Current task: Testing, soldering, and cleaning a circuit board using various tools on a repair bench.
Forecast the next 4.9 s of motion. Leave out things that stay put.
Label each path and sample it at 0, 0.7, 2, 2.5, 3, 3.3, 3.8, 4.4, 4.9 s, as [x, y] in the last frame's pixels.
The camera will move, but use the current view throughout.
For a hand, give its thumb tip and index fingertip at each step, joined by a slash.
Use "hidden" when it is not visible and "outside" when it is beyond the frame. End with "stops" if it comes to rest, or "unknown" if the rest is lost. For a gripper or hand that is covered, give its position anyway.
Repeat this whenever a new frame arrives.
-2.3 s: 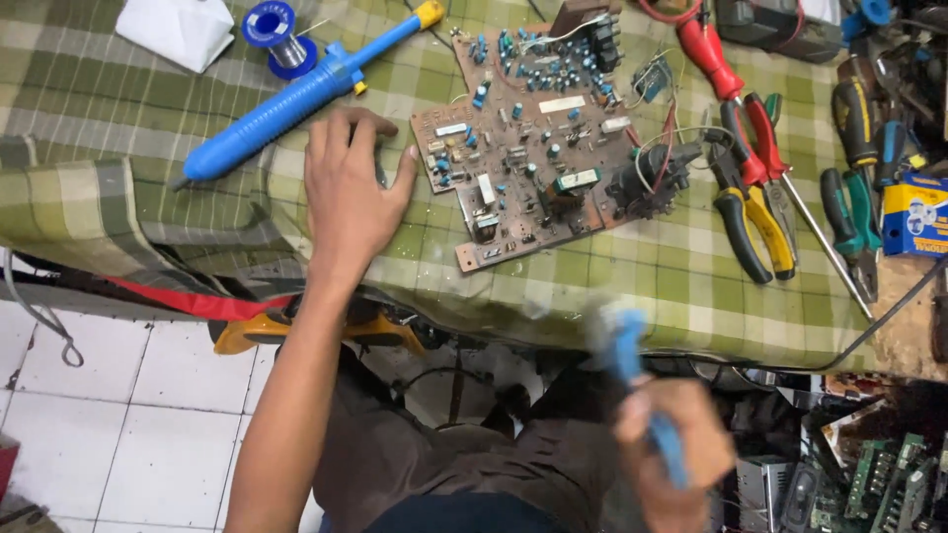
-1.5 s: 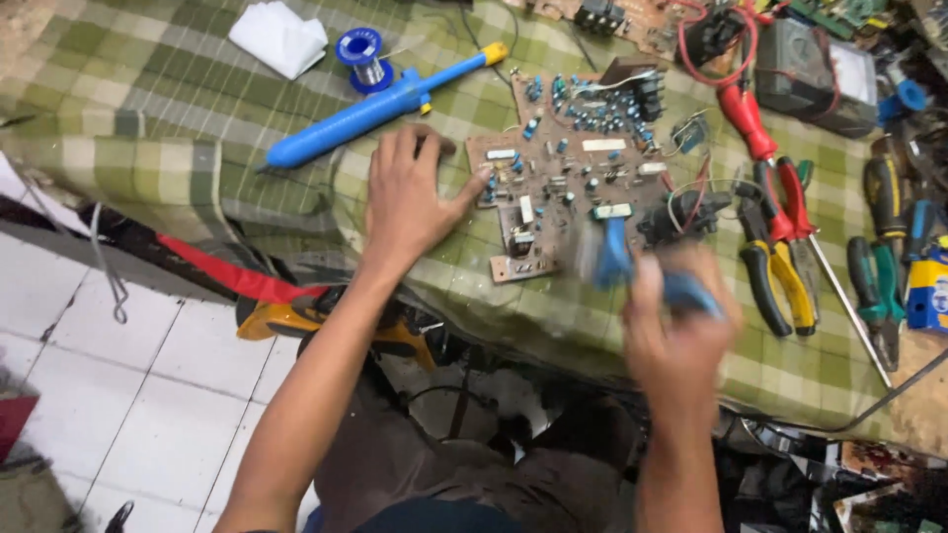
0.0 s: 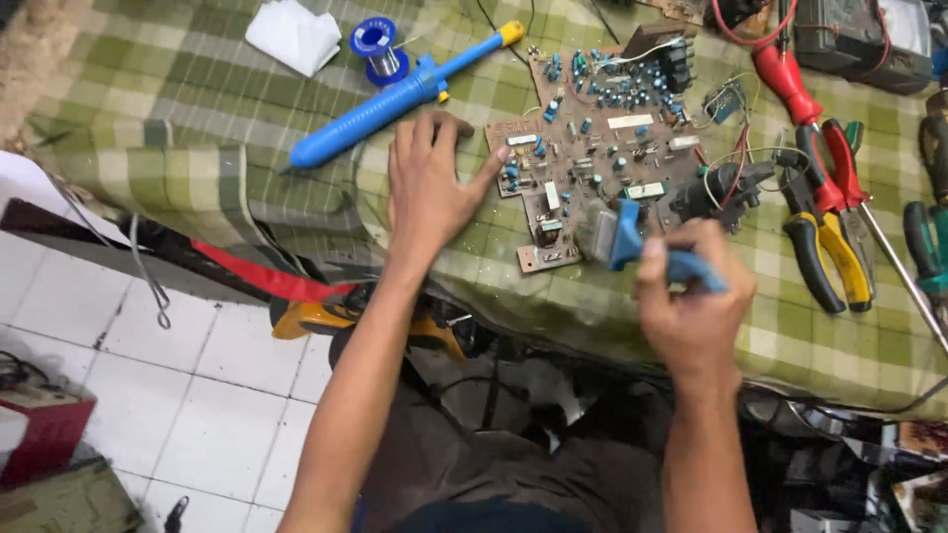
blue-handled paintbrush: [646, 253] [687, 266] [649, 320] [755, 352] [674, 381] [696, 359] [610, 387] [539, 360] [528, 332]
right hand: [656, 243]/[663, 259] [711, 255]/[705, 272] [674, 320]/[665, 341] [795, 358]/[788, 383] [714, 383]/[706, 401] [728, 365]/[725, 383] [611, 423]/[624, 418] [543, 388]/[542, 381] [521, 337]/[525, 341]

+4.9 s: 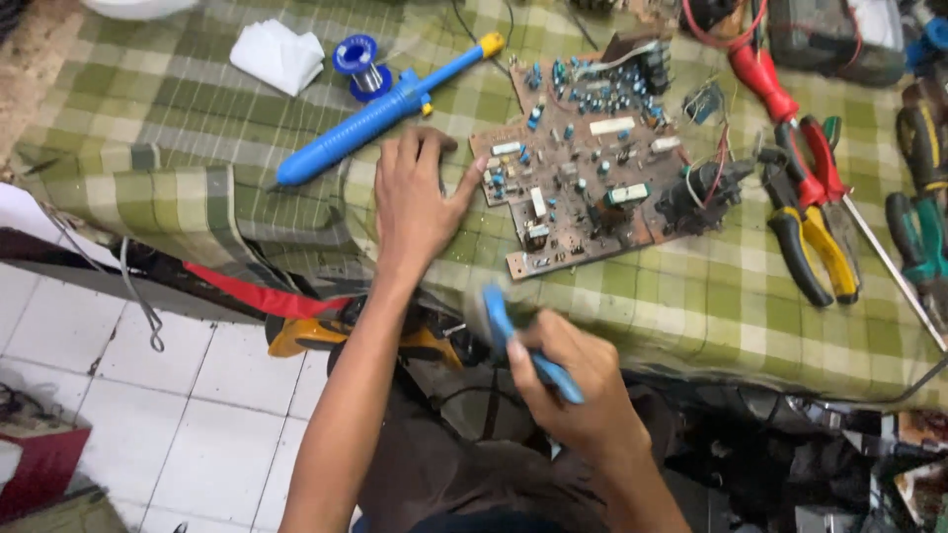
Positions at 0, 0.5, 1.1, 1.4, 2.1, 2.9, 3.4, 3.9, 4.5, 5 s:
blue-handled paintbrush: [517, 341] [520, 269] [496, 267] [582, 332] [706, 277] [758, 276] [770, 289] [697, 337] [594, 346] [643, 250]
left hand: [489, 163]/[452, 153] [441, 143]/[443, 153] [429, 145]/[447, 153] [473, 163]/[444, 154] [481, 164]/[455, 155] [477, 163]/[454, 154] [477, 169]/[455, 154] [477, 166]/[454, 155] [475, 167]/[449, 158] [473, 175]/[446, 158]
right hand: [510, 346]/[514, 350] [517, 265]/[525, 276] [496, 274]/[505, 272] [598, 343]/[589, 341] [720, 277]/[721, 293] [792, 262]/[797, 280] [802, 284]/[793, 298] [720, 344]/[720, 363] [617, 345]/[617, 369] [657, 237]/[657, 257]

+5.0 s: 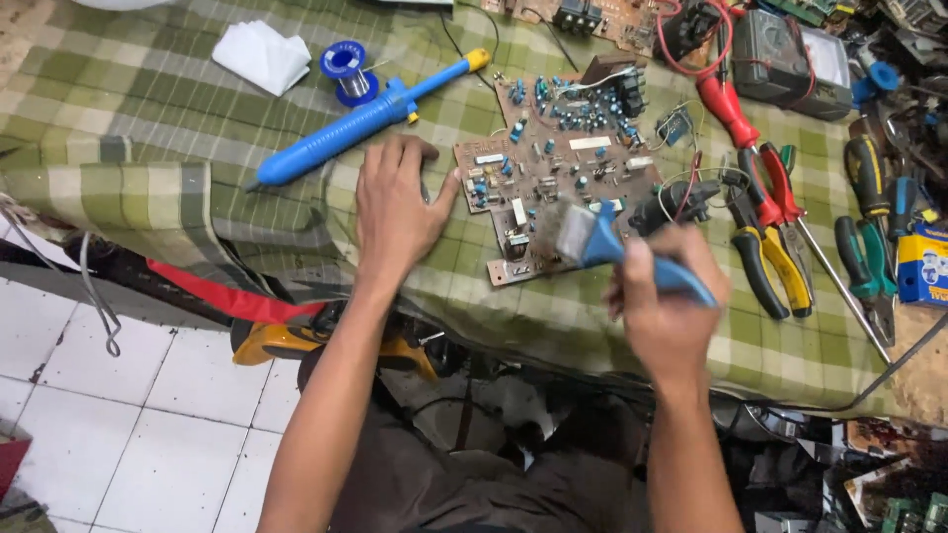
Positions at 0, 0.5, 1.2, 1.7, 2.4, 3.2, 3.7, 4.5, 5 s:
blue-handled paintbrush: [622, 253] [592, 237] [512, 220] [499, 244] [575, 288] [522, 217] [574, 175] [605, 145] [606, 159]
left hand: [458, 179]/[431, 162] [455, 178]/[428, 160] [452, 176]/[425, 161] [451, 177]/[424, 164] [450, 166]/[424, 161] [436, 164]/[423, 165] [446, 164]/[427, 165] [442, 345]/[431, 339] [496, 411]/[486, 398]
right hand: [636, 241]/[636, 260] [591, 232]/[599, 251] [504, 205]/[526, 220] [497, 243]/[513, 254] [585, 270]/[598, 303] [526, 207]/[537, 228] [581, 156]/[588, 179] [605, 130]/[620, 151] [600, 142]/[622, 167]

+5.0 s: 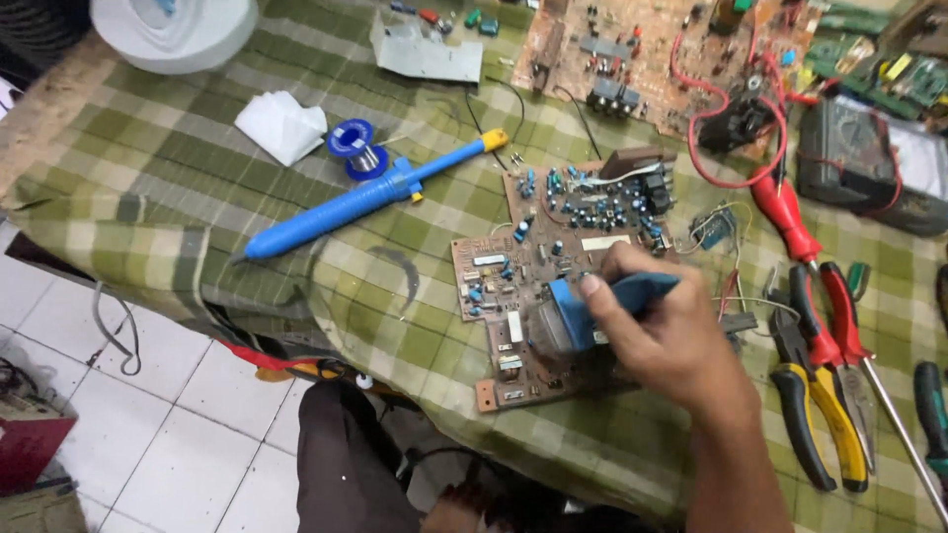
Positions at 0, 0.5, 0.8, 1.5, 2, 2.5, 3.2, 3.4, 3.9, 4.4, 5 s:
blue-handled paintbrush: [592, 305] [594, 287] [595, 290] [588, 308] [518, 329] [593, 327] [590, 342] [575, 319] [699, 308] [690, 343] [703, 463]
left hand: [488, 497]/[482, 477] [491, 511]/[483, 502] [490, 507]/[484, 497] [487, 516]/[485, 503] [489, 505]/[477, 516] [484, 509]/[470, 521] [491, 510]/[481, 490] [486, 509]/[480, 502] [491, 511]/[481, 500] [489, 514]/[476, 502] [488, 526]/[478, 510]
right hand: [586, 286]/[612, 316] [588, 275]/[607, 307] [595, 266]/[615, 300] [591, 290]/[616, 325] [517, 324]/[533, 338] [597, 295]/[619, 325] [582, 309]/[612, 353] [576, 299]/[604, 330] [720, 263]/[735, 300] [694, 324]/[705, 362] [735, 470]/[732, 486]

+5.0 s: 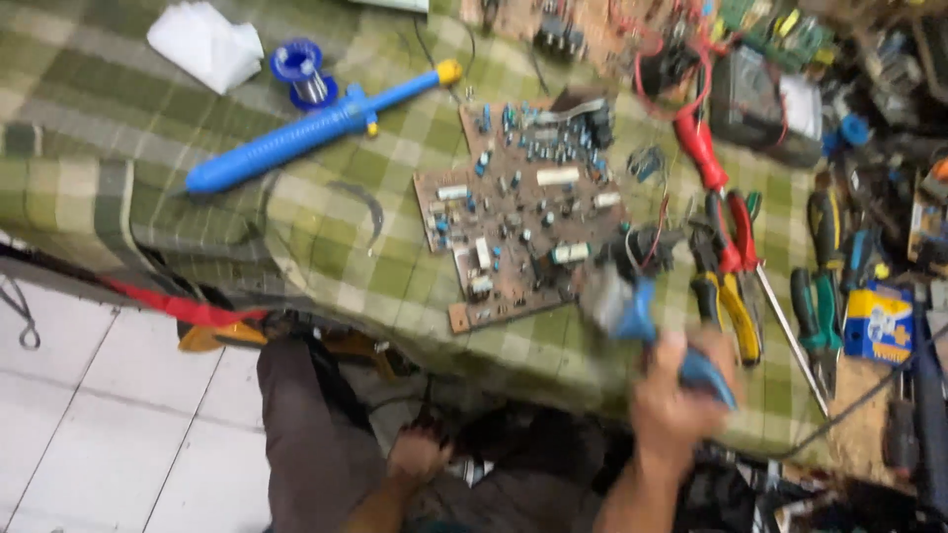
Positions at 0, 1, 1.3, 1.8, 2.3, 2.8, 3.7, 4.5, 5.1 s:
blue-handled paintbrush: [652, 335] [610, 351] [620, 366] [724, 338] [716, 333] [776, 358] [638, 339] [584, 375] [594, 363]
right hand: [678, 333]/[673, 349] [625, 358]/[624, 370] [642, 370]/[641, 384] [750, 342]/[748, 351] [743, 327]/[737, 348] [825, 379]/[807, 390] [657, 336]/[654, 362] [604, 379]/[603, 391] [618, 375]/[622, 384]

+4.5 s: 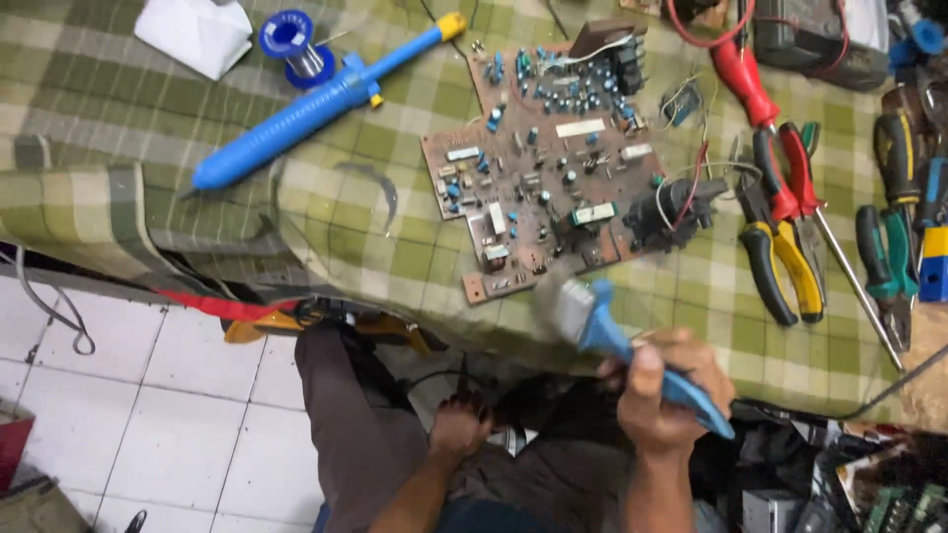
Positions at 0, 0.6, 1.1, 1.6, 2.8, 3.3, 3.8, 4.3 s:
blue-handled paintbrush: [625, 348] [635, 334] [601, 338] [646, 343] [647, 194] [671, 67] [692, 64] [649, 91]
left hand: [486, 420]/[485, 406] [491, 414]/[476, 402] [489, 421]/[468, 419] [489, 422]/[481, 410] [488, 417]/[481, 407] [456, 263]/[448, 245] [490, 126]/[456, 109] [486, 135]/[455, 120]
right hand: [649, 352]/[647, 364] [664, 347]/[668, 355] [626, 344]/[625, 351] [674, 351]/[677, 368] [671, 165]/[674, 192] [663, 41]/[695, 70] [702, 39]/[711, 53] [646, 84]/[659, 95]

